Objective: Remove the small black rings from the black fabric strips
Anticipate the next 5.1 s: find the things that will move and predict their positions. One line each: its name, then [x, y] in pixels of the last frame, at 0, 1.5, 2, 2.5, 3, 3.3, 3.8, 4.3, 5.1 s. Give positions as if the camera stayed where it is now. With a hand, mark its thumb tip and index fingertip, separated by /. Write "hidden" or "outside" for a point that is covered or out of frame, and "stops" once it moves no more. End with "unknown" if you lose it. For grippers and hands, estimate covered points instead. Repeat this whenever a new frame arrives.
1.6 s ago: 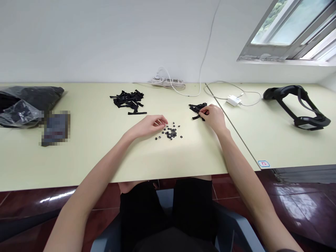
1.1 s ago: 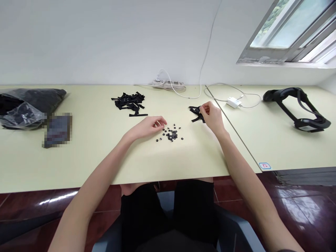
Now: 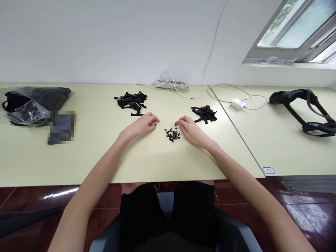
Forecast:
black fabric strip: [137, 115] [137, 115] [145, 116] [153, 115] [167, 118] [166, 118] [169, 114] [170, 113] [176, 112]
left hand: [157, 126]/[160, 123] [149, 117]/[151, 114] [143, 116]/[144, 116] [150, 114]/[150, 116] [167, 114]/[165, 116] [169, 114]/[166, 115] [172, 117]/[170, 118] [169, 119]/[170, 118] [168, 113]/[169, 115]
right hand: [181, 124]/[174, 126] [170, 133]/[168, 135] [171, 131]/[167, 134] [169, 138]/[165, 135] [171, 131]/[167, 133] [170, 129]/[168, 131] [169, 127]/[169, 131] [174, 123]/[174, 129] [174, 122]/[175, 126]

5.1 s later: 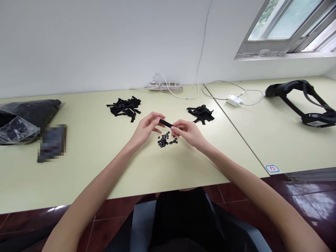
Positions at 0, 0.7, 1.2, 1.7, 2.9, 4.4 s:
black fabric strip: [166, 124] [171, 123] [169, 121] [170, 123] [156, 117] hidden
left hand: [162, 119]/[164, 120] [165, 122]/[164, 114] [165, 120]/[162, 123] [169, 127]/[168, 123] [156, 115]/[154, 119] [132, 121]/[132, 123]
right hand: [170, 128]/[172, 131] [174, 123]/[173, 127] [175, 121]/[175, 125] [175, 120]/[176, 127] [171, 124]/[169, 134] [189, 117]/[185, 118]

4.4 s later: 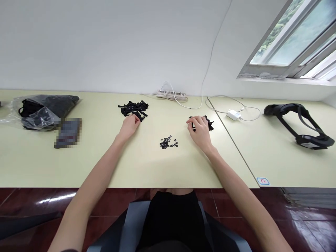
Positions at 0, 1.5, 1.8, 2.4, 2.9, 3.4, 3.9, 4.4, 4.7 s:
black fabric strip: [140, 118] [170, 126] [172, 123] [167, 125] [165, 125] [167, 132] [165, 123] [168, 127] [169, 130]
left hand: [139, 122]/[139, 123] [167, 125]/[166, 125] [175, 125]/[172, 126] [171, 126]/[171, 127] [172, 126]/[170, 128] [174, 135]/[172, 135] [172, 127]/[170, 129] [173, 131]/[172, 133] [173, 133]/[173, 135]
right hand: [191, 124]/[186, 125] [175, 128]/[176, 129] [173, 120]/[174, 123] [174, 123]/[174, 125] [170, 125]/[173, 129] [173, 132]/[173, 137] [170, 125]/[171, 129] [174, 131]/[174, 136] [176, 134]/[177, 138]

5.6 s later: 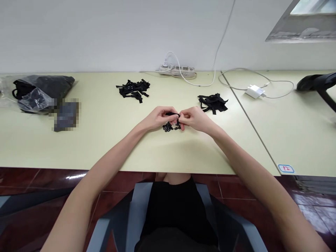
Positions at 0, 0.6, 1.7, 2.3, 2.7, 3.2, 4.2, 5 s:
black fabric strip: [174, 114] [173, 114] [168, 107] [173, 113] [172, 114] [176, 108] hidden hidden
left hand: [180, 117]/[178, 121] [180, 117]/[177, 120] [173, 108]/[170, 110] [177, 114]/[175, 117] [179, 118]/[174, 120] [171, 106]/[170, 113] [142, 99]/[145, 97] [152, 99]/[151, 97]
right hand: [181, 120]/[183, 127] [179, 119]/[182, 125] [177, 118]/[177, 124] [177, 112]/[179, 116] [177, 117]/[181, 122] [181, 108]/[182, 109] unknown

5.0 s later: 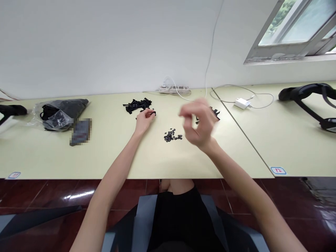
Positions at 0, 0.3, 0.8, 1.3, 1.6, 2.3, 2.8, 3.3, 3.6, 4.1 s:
black fabric strip: hidden hidden [142, 112] [145, 110] [147, 110] [167, 115] [171, 115] [172, 118] [172, 116] [171, 120]
small black ring: [153, 109] [153, 109] [153, 111] [171, 121] [174, 121] hidden hidden hidden hidden hidden
left hand: [154, 114]/[154, 112] [140, 109]/[139, 109] [142, 110]/[142, 109] [147, 110]/[146, 108] [147, 109]/[147, 108] [169, 113]/[167, 116] [172, 115]/[170, 118] [174, 120]/[173, 121] [173, 118]/[172, 119] [175, 120]/[174, 123]
right hand: [173, 112]/[170, 106] [162, 111]/[159, 110] [154, 110]/[154, 111] [170, 118]/[167, 121] [174, 118]/[172, 120] [171, 122]/[172, 126] [174, 118]/[176, 120] [178, 117]/[176, 122] [177, 118]/[172, 119] [171, 120]/[175, 122]

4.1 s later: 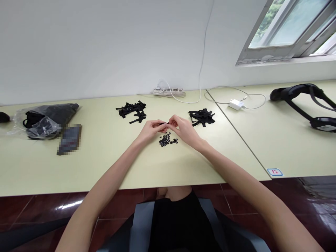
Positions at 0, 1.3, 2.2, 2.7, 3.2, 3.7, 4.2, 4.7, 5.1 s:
black fabric strip: [165, 124] [168, 126] [169, 123] [167, 122] [167, 127] [168, 130] [171, 123] [180, 110] hidden
left hand: [170, 124]/[169, 126] [171, 127]/[169, 130] [169, 124]/[167, 127] [168, 123]/[166, 126] [170, 127]/[168, 130] [170, 131]/[169, 134] [164, 120]/[161, 123] [157, 120]/[158, 119] [139, 120]/[139, 120]
right hand: [166, 124]/[170, 126] [172, 129]/[173, 133] [173, 126]/[176, 132] [175, 126]/[171, 126] [169, 126]/[173, 132] [171, 133]/[177, 138] [176, 123]/[178, 129] [183, 112]/[183, 115] [206, 105]/[205, 102]

